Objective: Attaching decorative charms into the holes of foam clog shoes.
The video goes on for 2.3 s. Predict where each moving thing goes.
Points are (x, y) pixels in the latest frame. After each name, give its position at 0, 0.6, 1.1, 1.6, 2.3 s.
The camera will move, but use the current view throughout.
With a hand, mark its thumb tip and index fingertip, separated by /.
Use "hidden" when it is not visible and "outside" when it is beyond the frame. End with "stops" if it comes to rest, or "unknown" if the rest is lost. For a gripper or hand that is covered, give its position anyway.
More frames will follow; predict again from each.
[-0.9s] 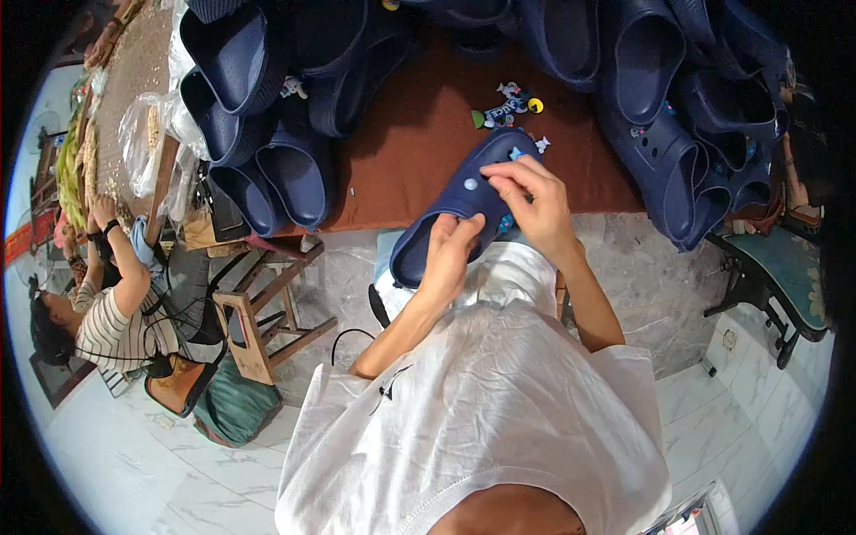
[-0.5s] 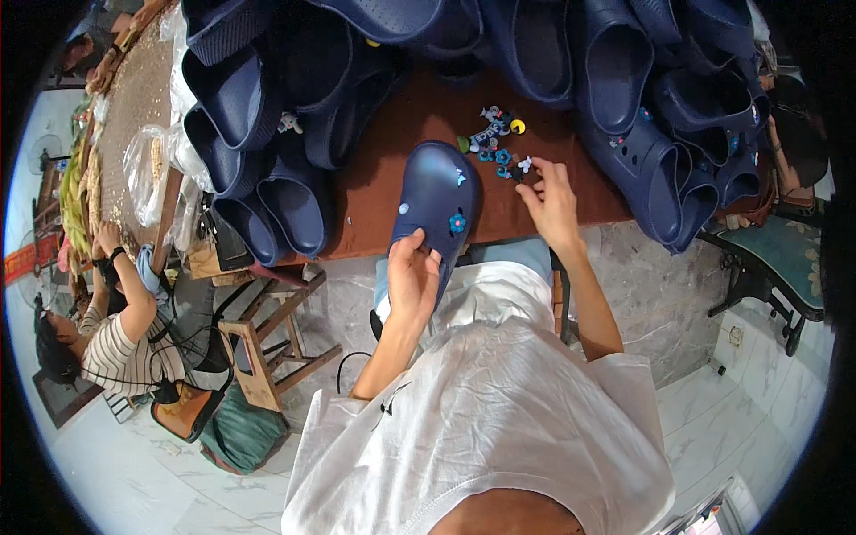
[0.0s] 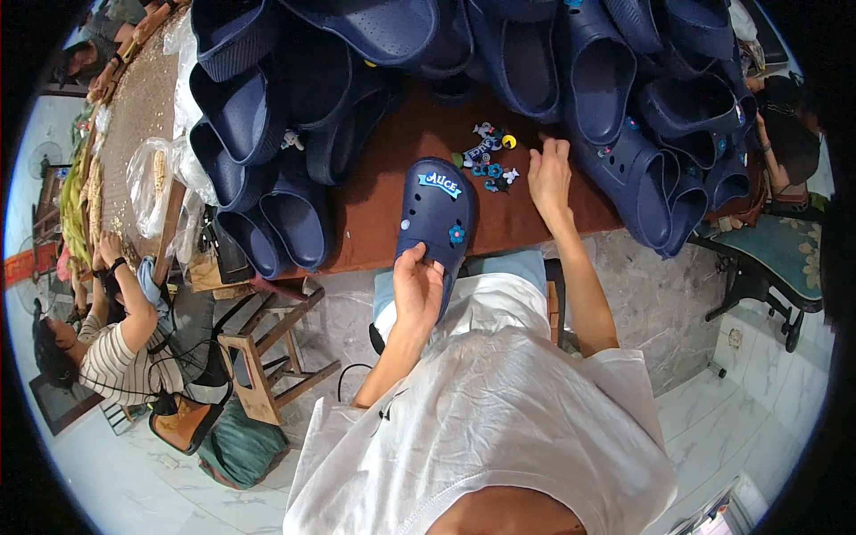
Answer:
navy foam clog with Alice charm: (435, 225) (436, 225) (442, 222) (446, 235) (475, 187)
left hand: (419, 245)/(424, 232) (421, 244)/(426, 229) (424, 246)/(430, 230) (464, 261)/(464, 249) (459, 227)/(464, 211)
right hand: (532, 150)/(540, 136) (544, 157)/(547, 151) (516, 164)/(516, 149) (474, 192)/(491, 168) (469, 289)/(492, 248)

